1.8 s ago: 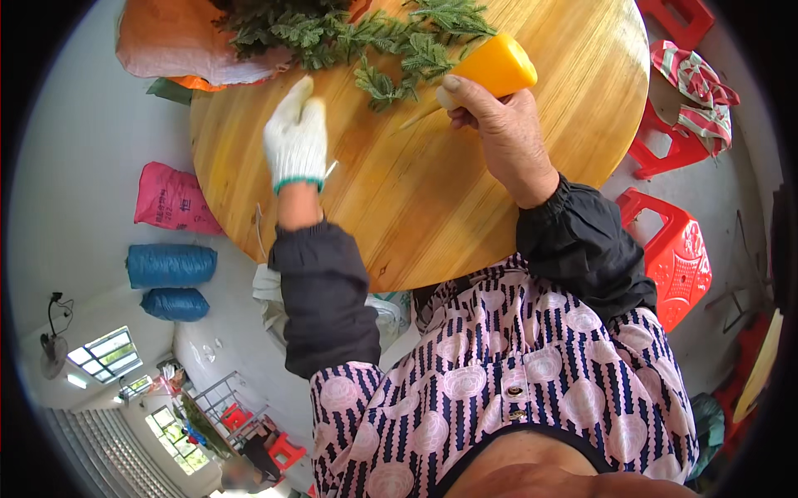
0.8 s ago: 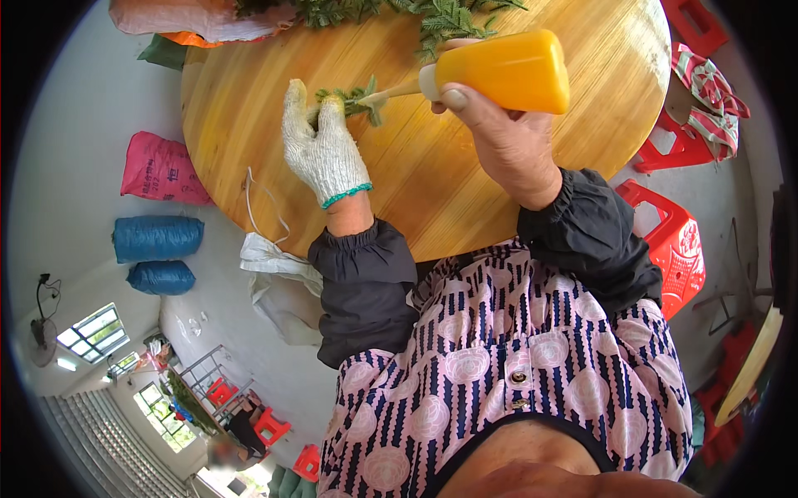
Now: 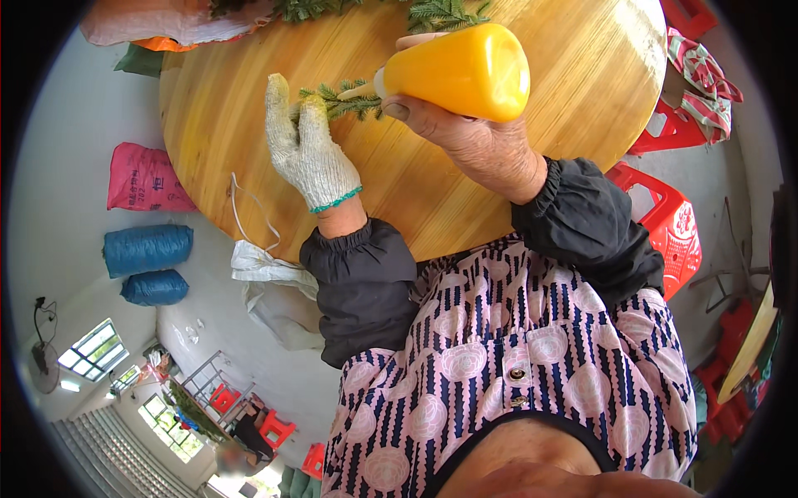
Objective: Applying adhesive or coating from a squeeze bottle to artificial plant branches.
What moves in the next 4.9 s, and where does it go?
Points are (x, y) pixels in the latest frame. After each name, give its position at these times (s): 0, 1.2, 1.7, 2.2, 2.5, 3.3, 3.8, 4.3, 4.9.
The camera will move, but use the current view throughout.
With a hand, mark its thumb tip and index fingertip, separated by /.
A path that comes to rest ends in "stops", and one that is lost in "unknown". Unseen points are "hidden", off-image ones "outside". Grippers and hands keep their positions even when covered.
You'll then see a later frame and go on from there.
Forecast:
yellow squeeze bottle: (455, 75) (452, 87) (458, 91) (477, 71) (478, 62) (474, 57) (460, 60) (483, 58) (539, 54)
green artificial fir sprig: (342, 101) (342, 105) (343, 99) (344, 99) (341, 101) (355, 100) (359, 97) (368, 93) (374, 94)
left hand: (311, 102)/(280, 83) (309, 106)/(276, 89) (307, 111)/(272, 93) (302, 114)/(267, 97) (303, 117)/(271, 101) (343, 114)/(322, 82) (358, 123)/(337, 81) (374, 119)/(344, 75) (372, 119)/(353, 66)
right hand: (394, 110)/(393, 51) (391, 133)/(392, 104) (400, 126)/(398, 77) (417, 101)/(419, 57) (418, 94)/(423, 57) (419, 94)/(422, 66) (405, 103)/(414, 78) (428, 87)/(432, 56) (494, 58)/(487, 23)

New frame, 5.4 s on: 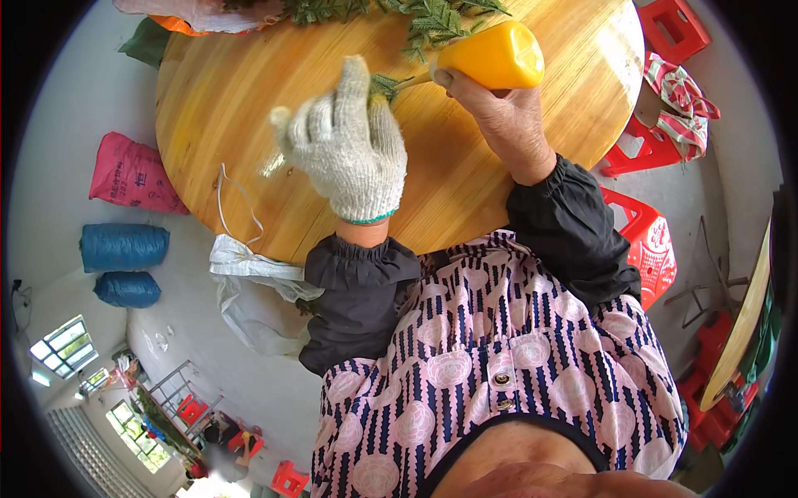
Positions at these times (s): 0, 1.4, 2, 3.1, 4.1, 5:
yellow squeeze bottle: (491, 57) (522, 62) (536, 45) (627, 72) outside outside
green artificial fir sprig: hidden hidden hidden outside (300, 75) (286, 86)
green artificial fir sprig: hidden hidden hidden outside (351, 83) (340, 55)
left hand: (373, 105)/(359, 63) (381, 111)/(364, 75) (367, 108)/(353, 70) (213, 256)/(201, 243) (281, 115)/(253, 85) (285, 138)/(279, 88)
right hand: (439, 80)/(450, 64) (469, 76)/(475, 54) (478, 57)/(493, 40) (618, 50)/(612, 41) outside outside

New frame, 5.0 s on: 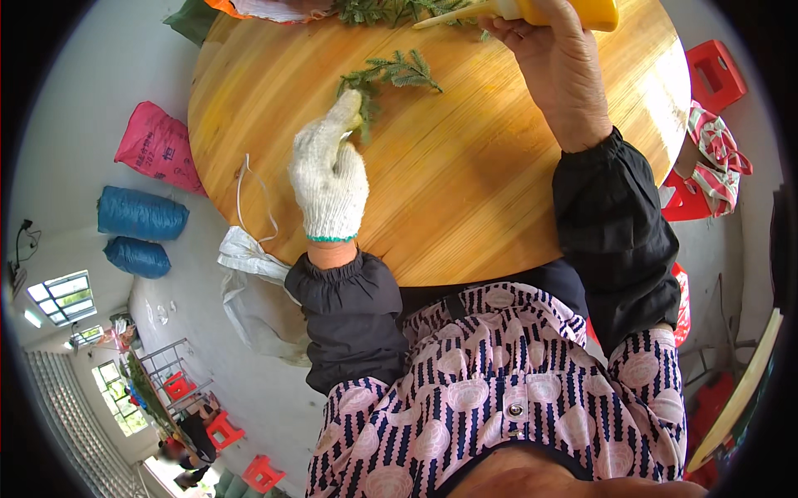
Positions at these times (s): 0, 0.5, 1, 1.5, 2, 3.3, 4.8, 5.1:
yellow squeeze bottle: (561, 10) (483, 34) (496, 22) (479, 28) (532, 28) (477, 68) (492, 52) (465, 52)
green artificial fir sprig: (359, 100) (354, 104) (341, 100) (344, 107) (362, 108) (370, 112) (369, 94) (369, 95)
green artificial fir sprig: (407, 72) (393, 71) (405, 77) (422, 113) (502, 109) stops
left hand: (339, 147)/(341, 96) (362, 138)/(323, 93) (313, 131)/(275, 80) (316, 127)/(292, 81) (329, 126)/(308, 82) (341, 124)/(333, 93) (345, 121)/(352, 90) (346, 119)/(351, 89)
right hand: outside (464, 30)/(458, 37) (504, 3)/(467, 1) (468, 27)/(436, 25) (497, 46)/(489, 10) (418, 113)/(416, 65) (440, 84)/(448, 46) (429, 66)/(434, 32)

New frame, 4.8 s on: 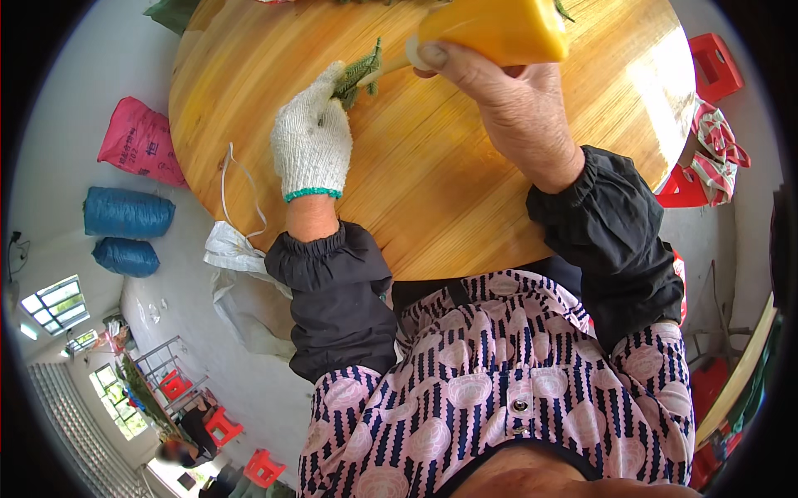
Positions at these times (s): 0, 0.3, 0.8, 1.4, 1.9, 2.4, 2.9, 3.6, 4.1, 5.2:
yellow squeeze bottle: (493, 30) (462, 30) (483, 19) (479, 16) (476, 6) (482, 6) (489, 6) hidden hidden (429, 51)
green artificial fir sprig: (358, 75) (358, 75) (357, 73) (351, 79) (365, 59) (361, 78) (367, 91) (329, 118) hidden hidden
green artificial fir sprig: (500, 90) (500, 90) (500, 90) (500, 90) (500, 90) (500, 90) (500, 90) (500, 90) (500, 90) (370, 141)
left hand: (332, 105)/(339, 73) (333, 103)/(337, 71) (330, 103)/(334, 73) (327, 106)/(331, 72) (348, 76)/(354, 37) (343, 84)/(352, 51) (347, 93)/(352, 58) (298, 125)/(296, 79) (258, 282)/(254, 278) (356, 173)/(350, 146)
right hand: (436, 62)/(444, 23) (424, 43)/(428, 9) (445, 54)/(426, 26) (423, 30)/(432, 2) (423, 23)/(426, 6) (431, 21)/outside outside outside outside (433, 27)/(424, 1)

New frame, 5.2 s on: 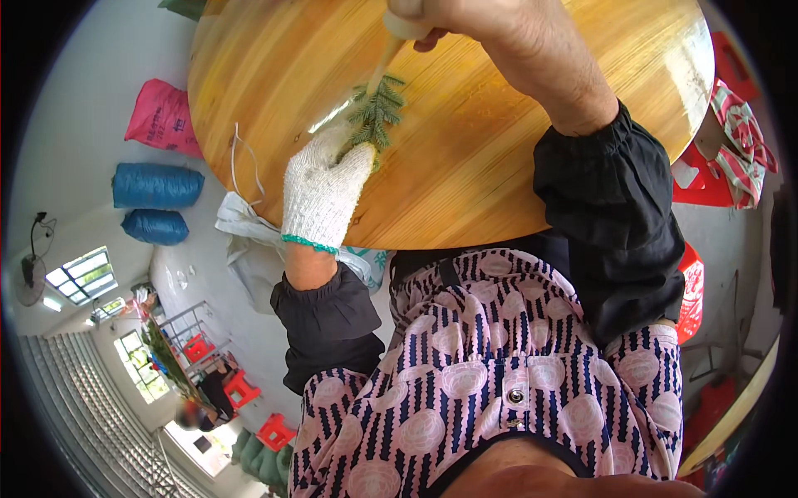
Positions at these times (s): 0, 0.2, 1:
yellow squeeze bottle: (409, 17) (405, 34) (405, 43)
right hand: outside (375, 67)/(367, 11) (383, 57)/(369, 9)

